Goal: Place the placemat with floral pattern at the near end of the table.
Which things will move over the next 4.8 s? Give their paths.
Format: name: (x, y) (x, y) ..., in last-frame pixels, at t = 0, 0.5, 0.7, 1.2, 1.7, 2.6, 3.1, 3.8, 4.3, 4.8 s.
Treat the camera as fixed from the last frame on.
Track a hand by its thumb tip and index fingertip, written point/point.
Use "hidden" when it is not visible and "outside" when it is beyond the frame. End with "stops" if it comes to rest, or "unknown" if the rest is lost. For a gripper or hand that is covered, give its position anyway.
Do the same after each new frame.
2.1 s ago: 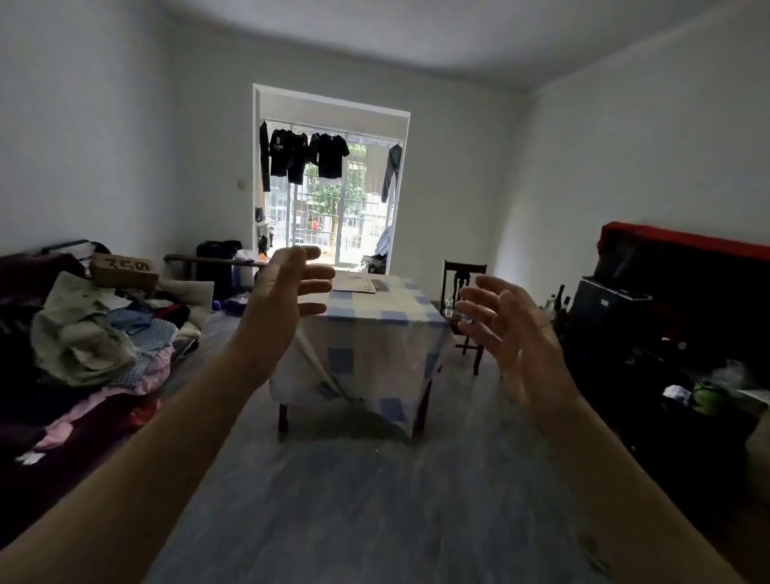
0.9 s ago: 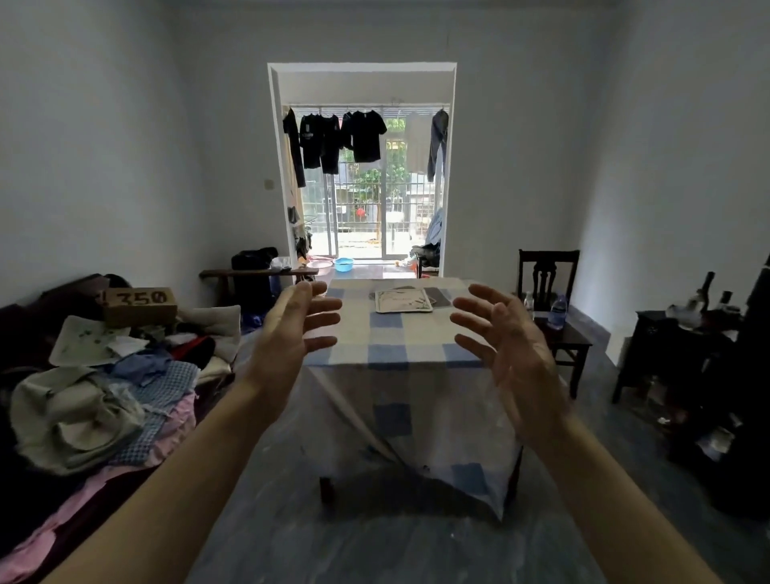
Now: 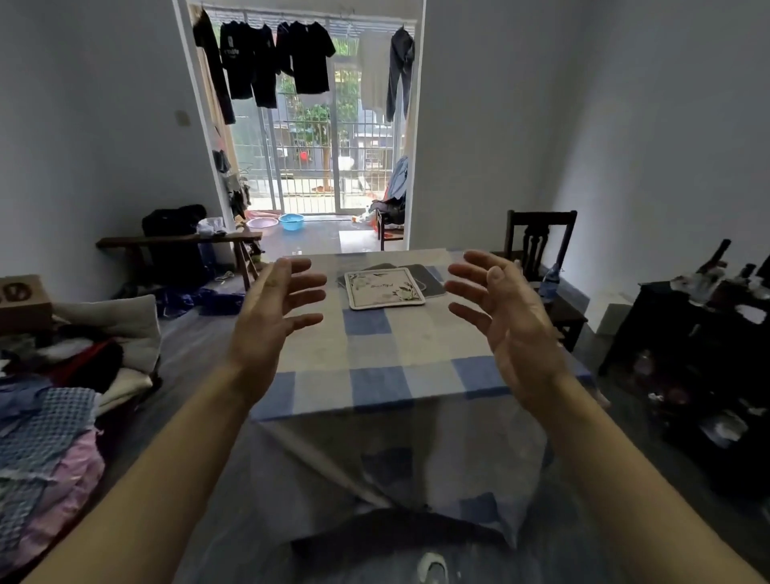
white rose-print placemat: (384, 287) (384, 287) (384, 287) (384, 287) (384, 287) (384, 287) (383, 287) (383, 288) (383, 285) (397, 311)
left hand: (286, 258)/(313, 262) (340, 193)/(349, 201) (354, 196)/(363, 203) (350, 195)/(355, 199) (348, 216)/(353, 221) (348, 259)/(350, 265) (351, 282)/(348, 285) (352, 281)/(350, 279) (352, 274)/(352, 271) (362, 299)/(364, 294)
right hand: (486, 269)/(462, 256) (462, 204)/(448, 200) (457, 201)/(446, 200) (425, 197)/(418, 197) (413, 212)/(408, 212) (408, 254)/(406, 258) (408, 284)/(412, 283) (417, 286)/(416, 283) (418, 278)/(416, 275) (437, 303)/(433, 299)

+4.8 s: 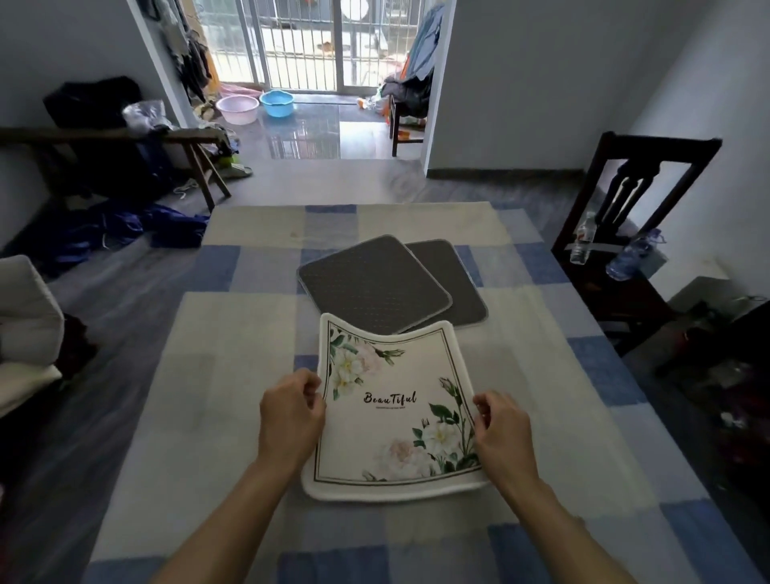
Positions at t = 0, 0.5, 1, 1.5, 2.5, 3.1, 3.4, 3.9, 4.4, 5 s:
white rose-print placemat: (392, 407) (413, 507) (409, 508) (409, 505) (409, 505) (409, 505) (408, 506) (415, 503) stops
left hand: (316, 399)/(320, 388) (334, 523)/(338, 518) (324, 527)/(322, 523) (363, 503)/(360, 487) (359, 412)/(358, 407) (351, 409)/(354, 401) (349, 409)/(354, 401) (364, 399)/(370, 400) (350, 401)/(354, 402) (352, 401)/(360, 398)
right hand: (477, 413)/(470, 403) (516, 530)/(504, 516) (494, 541)/(490, 510) (513, 518)/(516, 483) (448, 436)/(441, 419) (450, 404)/(444, 396) (450, 401)/(446, 400) (470, 407)/(467, 409) (457, 387)/(450, 388) (458, 392)/(455, 392)

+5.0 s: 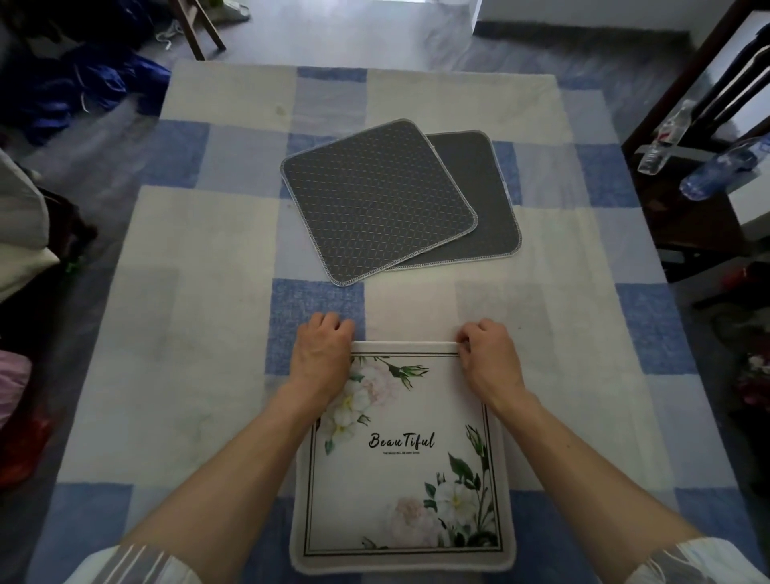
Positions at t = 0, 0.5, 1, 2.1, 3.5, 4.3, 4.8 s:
left hand: (337, 342)/(346, 338) (336, 384)/(337, 363) (330, 497)/(335, 468) outside/(328, 581) (328, 583)/(331, 575) (344, 573)/(333, 547) (348, 571)/(335, 541)
right hand: (465, 343)/(462, 340) (469, 403)/(475, 378) (482, 491)/(488, 459) (471, 577)/(470, 568) (468, 569)/(468, 569) (461, 563)/(465, 530) (459, 563)/(464, 531)

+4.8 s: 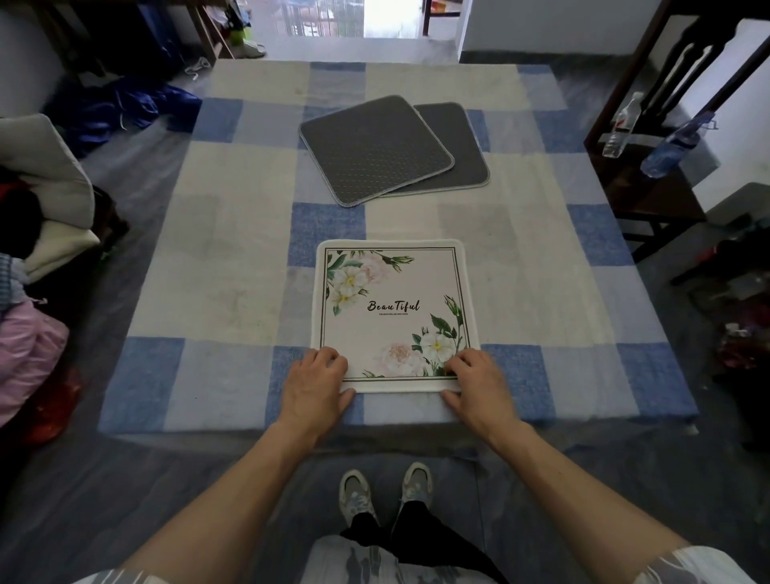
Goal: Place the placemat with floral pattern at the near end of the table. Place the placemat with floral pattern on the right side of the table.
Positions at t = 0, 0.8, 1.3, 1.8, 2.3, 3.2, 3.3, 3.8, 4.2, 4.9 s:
left hand: (354, 388)/(344, 369) (320, 335)/(303, 317) (185, 325)/(180, 293) (114, 318)/(120, 301) outside outside outside (82, 48)/(94, 53) outside outside
right hand: (441, 388)/(445, 365) (406, 332)/(417, 301) (293, 354)/(303, 324) (224, 352)/(233, 318) (65, 281)/(75, 253) (18, 136)/(32, 124) (46, 125)/(55, 110) (130, 91)/(138, 78) (153, 39)/(166, 22) (287, 57)/(303, 52)

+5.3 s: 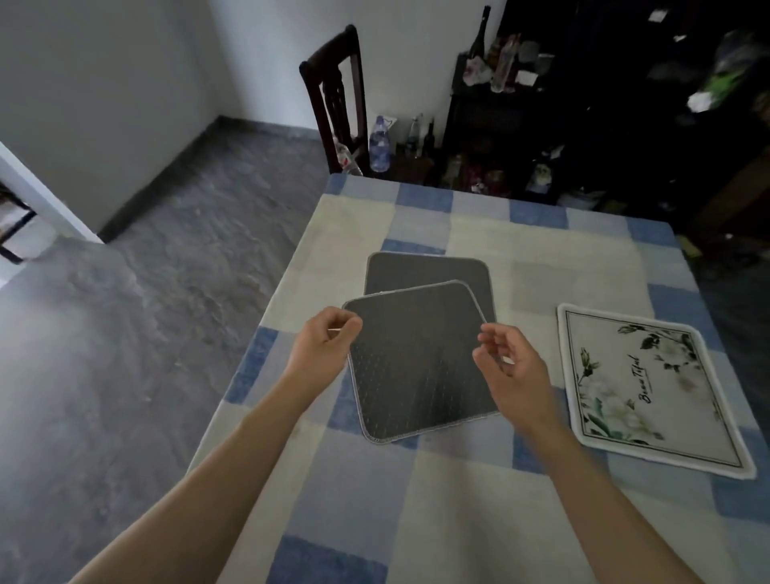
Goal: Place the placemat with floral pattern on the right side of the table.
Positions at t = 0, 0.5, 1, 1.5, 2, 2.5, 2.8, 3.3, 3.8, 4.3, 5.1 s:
wildflower placemat with gray backing: (423, 359) (423, 359) (423, 359) (427, 362) (421, 393) (430, 407) (441, 401) (480, 314) (448, 375) (438, 394) (434, 406)
left hand: (355, 316)/(360, 322) (363, 292)/(367, 293) (386, 302)/(379, 290) (383, 300)/(381, 288) (394, 318)/(393, 307) (394, 327)/(398, 325) (402, 323)/(407, 318) (434, 292)/(431, 273) (401, 391)/(404, 387) (390, 441)/(396, 427) (402, 400)/(403, 369)
right hand: (477, 349)/(480, 329) (454, 310)/(457, 294) (433, 307)/(432, 291) (436, 306)/(434, 282) (458, 323)/(452, 318) (484, 350)/(479, 344) (508, 346)/(504, 341) (562, 316)/(558, 313) (506, 419)/(504, 411) (486, 457)/(484, 439) (472, 427)/(491, 383)

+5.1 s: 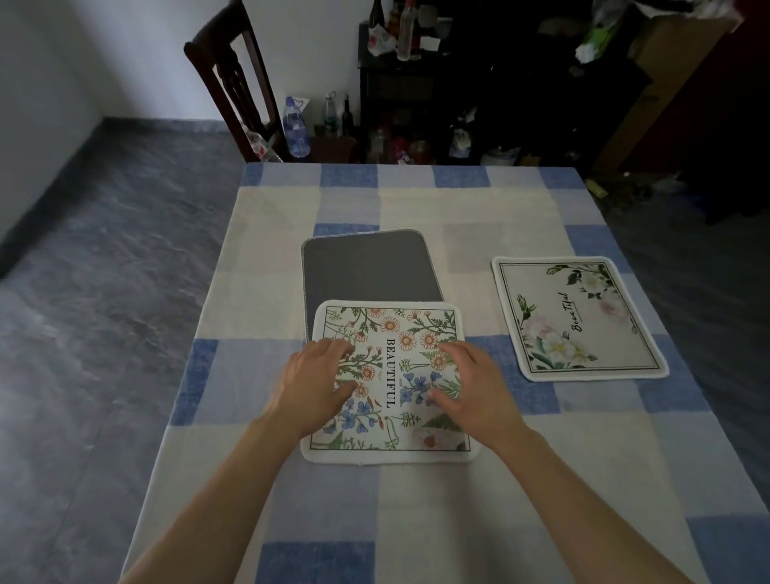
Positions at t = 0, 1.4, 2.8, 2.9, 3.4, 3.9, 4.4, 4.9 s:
wildflower placemat with gray backing: (390, 377) (391, 374) (378, 429) (378, 429) (376, 431) (376, 425) (381, 458) outside
left hand: (357, 379)/(352, 348) (369, 310)/(373, 297) (391, 365)/(402, 363) (408, 363)/(420, 361) (418, 374)/(440, 366) (402, 363)/(422, 362) (379, 391)/(395, 389) outside
right hand: (429, 388)/(439, 343) (455, 344)/(457, 337) (452, 387)/(454, 381) (462, 397)/(463, 394) (464, 411)/(462, 406) (469, 402)/(466, 405) (471, 410)/(470, 407) (584, 574)/(578, 568)

